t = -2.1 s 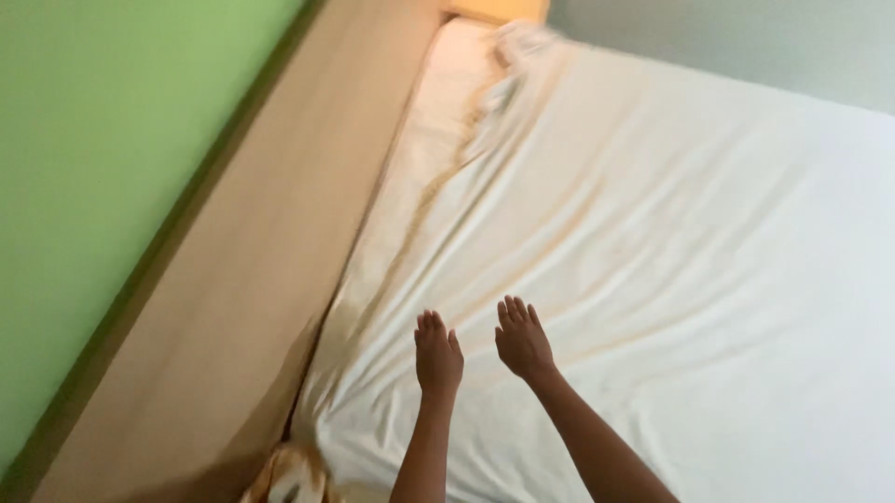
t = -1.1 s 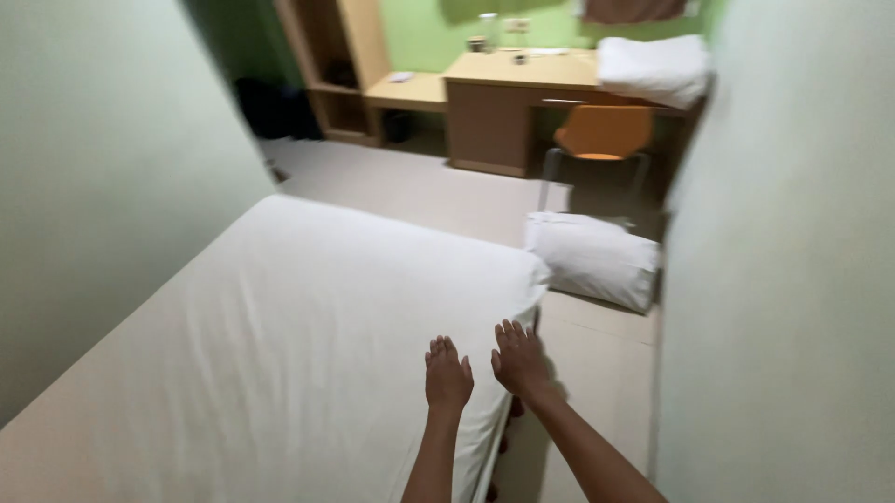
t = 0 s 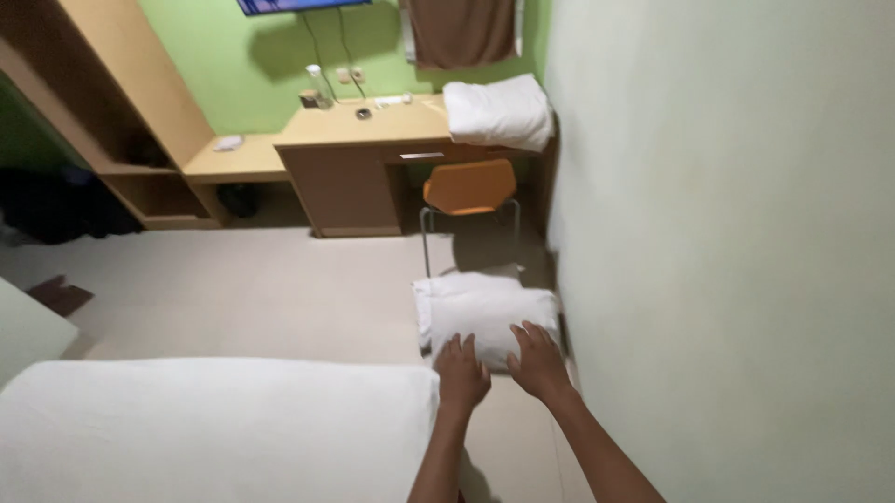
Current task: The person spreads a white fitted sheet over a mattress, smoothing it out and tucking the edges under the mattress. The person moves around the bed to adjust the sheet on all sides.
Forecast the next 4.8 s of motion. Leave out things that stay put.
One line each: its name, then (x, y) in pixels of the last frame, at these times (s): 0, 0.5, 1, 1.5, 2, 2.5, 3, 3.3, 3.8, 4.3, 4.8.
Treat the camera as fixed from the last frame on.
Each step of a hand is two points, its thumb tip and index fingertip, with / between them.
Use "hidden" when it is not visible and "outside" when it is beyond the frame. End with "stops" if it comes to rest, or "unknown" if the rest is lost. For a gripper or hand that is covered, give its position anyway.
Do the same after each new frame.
left hand: (481, 365)/(468, 335) (446, 280)/(434, 263) (407, 235)/(395, 224) (338, 234)/(323, 231) (253, 242)/(236, 241) (155, 254)/(136, 256) (41, 272)/(18, 277) outside outside outside outside
right hand: (509, 356)/(516, 326) (468, 264)/(469, 246) (419, 219)/(417, 209) (356, 213)/(349, 206) (265, 219)/(258, 213) (160, 223)/(151, 219) (37, 242)/(22, 244) outside outside outside outside

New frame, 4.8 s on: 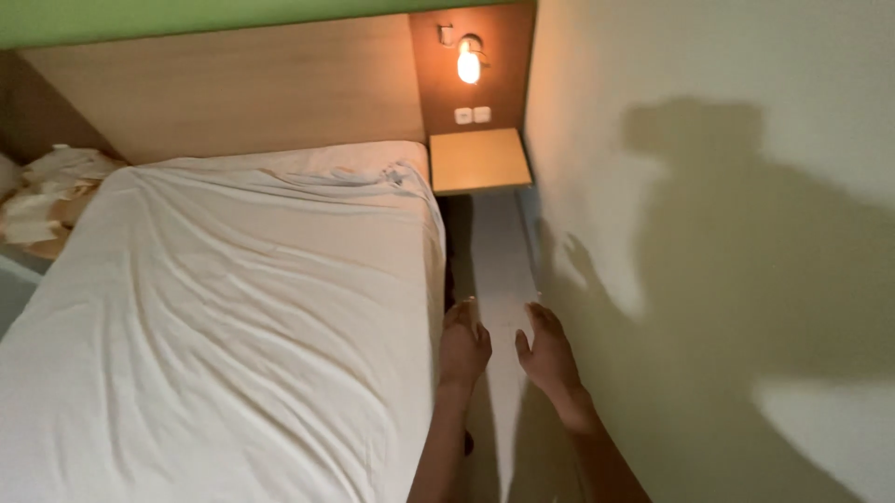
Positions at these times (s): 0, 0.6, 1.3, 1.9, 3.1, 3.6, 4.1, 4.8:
left hand: (477, 326)/(466, 301) (423, 206)/(411, 196) (378, 157)/(366, 153) (367, 178)/(357, 182) (313, 93)/(296, 95) (333, 100)/(305, 91) (311, 96)/(291, 85) (373, 144)/(355, 145)
right hand: (520, 332)/(530, 305) (460, 189)/(459, 172) (410, 129)/(406, 119) (383, 154)/(374, 150) (343, 103)/(327, 94) (336, 105)/(327, 87) (314, 91)/(299, 72) (378, 140)/(364, 131)

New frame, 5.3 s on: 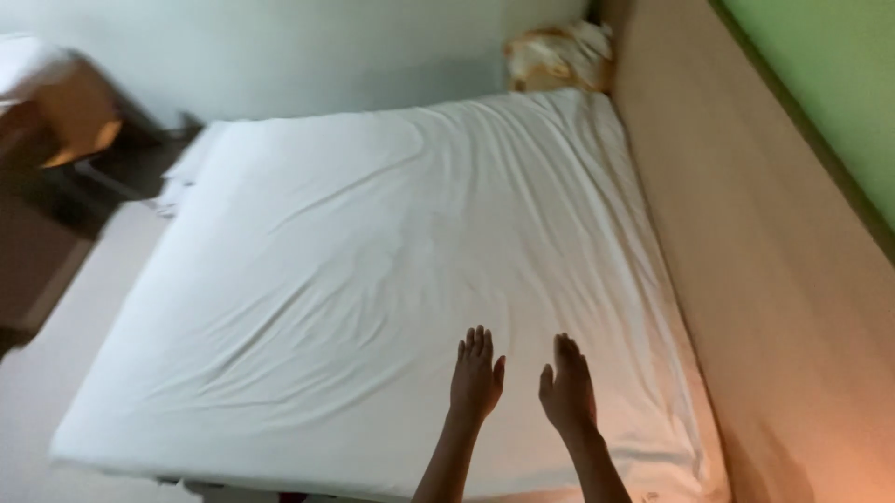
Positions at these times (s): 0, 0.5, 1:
left hand: (502, 358)/(486, 331) (300, 417)/(270, 404) outside
right hand: (548, 365)/(561, 334) (338, 406)/(336, 371) (158, 500)/(142, 472)

